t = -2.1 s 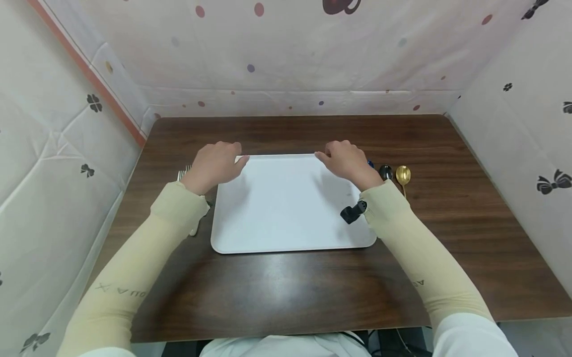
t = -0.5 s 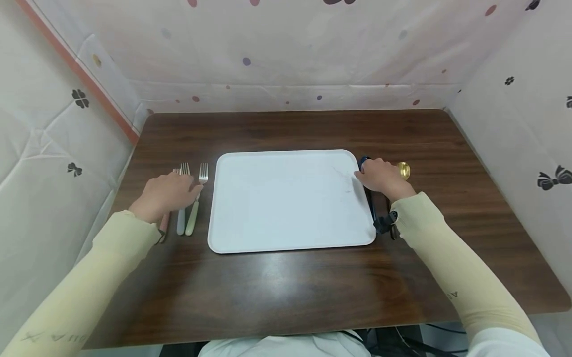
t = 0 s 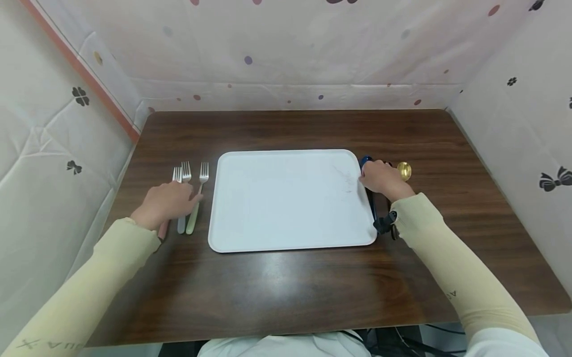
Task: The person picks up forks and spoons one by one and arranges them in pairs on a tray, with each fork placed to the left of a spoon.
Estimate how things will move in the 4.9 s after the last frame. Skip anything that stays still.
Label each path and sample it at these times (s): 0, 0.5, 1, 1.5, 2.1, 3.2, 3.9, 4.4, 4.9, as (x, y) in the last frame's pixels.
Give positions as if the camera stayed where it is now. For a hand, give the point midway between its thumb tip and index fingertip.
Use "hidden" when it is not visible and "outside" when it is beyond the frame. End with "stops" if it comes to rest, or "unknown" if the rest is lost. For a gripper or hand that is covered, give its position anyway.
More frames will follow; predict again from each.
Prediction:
green-handled fork: (198, 198) (198, 198) (198, 198) (203, 192) (221, 196) (225, 198) stops
left hand: (195, 200) (196, 205) (194, 207) (198, 203) (214, 204) stops

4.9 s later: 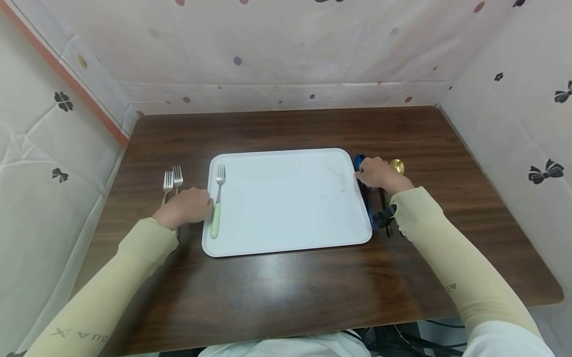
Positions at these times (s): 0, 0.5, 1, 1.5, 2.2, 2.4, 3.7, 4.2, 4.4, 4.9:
gold spoon: (399, 171) (399, 171) (399, 171) (399, 171) (399, 171) (399, 171) (399, 193) (400, 191) (397, 189) (389, 187)
right hand: (361, 179) (371, 181) (384, 184) (389, 187) (391, 188) (395, 187) (404, 189) (403, 185) (399, 183) (386, 180)

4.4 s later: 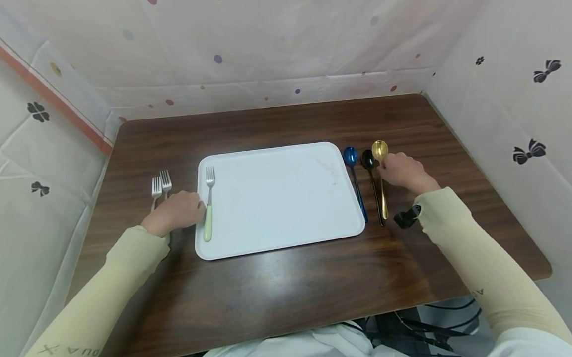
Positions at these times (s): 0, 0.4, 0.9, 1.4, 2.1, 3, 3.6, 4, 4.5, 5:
gold spoon: (382, 179) (372, 178) (358, 181) (346, 183) (328, 180) (306, 181) (296, 182) (287, 185) (274, 188) (266, 191)
right hand: (388, 174) (375, 172) (361, 174) (349, 176) (330, 172) (306, 173) (296, 173) (288, 175) (275, 178) (267, 181)

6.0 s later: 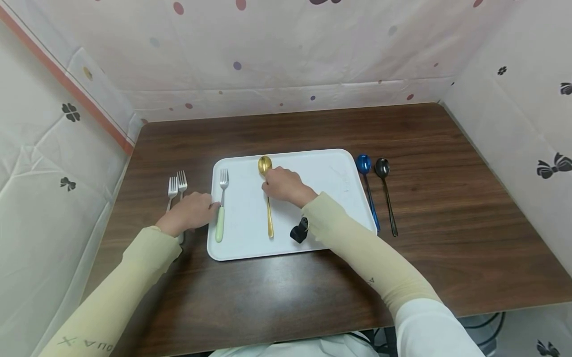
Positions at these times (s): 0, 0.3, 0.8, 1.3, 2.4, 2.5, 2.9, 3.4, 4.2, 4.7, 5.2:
gold spoon: (268, 197) (265, 198) (260, 200) (257, 200) (251, 200) (250, 200) (247, 201) (244, 203) (237, 206) stops
right hand: (269, 189) (266, 190) (260, 191) (256, 192) (251, 194) (251, 194) (248, 195) (244, 197) stops

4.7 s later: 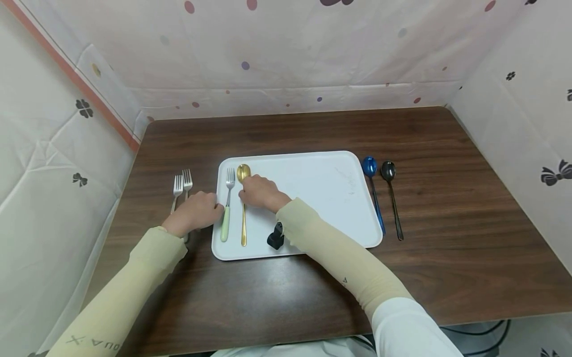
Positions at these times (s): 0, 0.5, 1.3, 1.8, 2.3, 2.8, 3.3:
right hand: (245, 198) (248, 196) (256, 189) (267, 186) (278, 183) (290, 180) (300, 178)

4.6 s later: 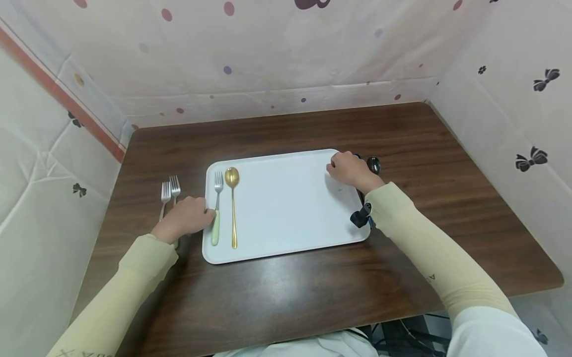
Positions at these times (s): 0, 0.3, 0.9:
right hand: (332, 169) (344, 171) (355, 176)

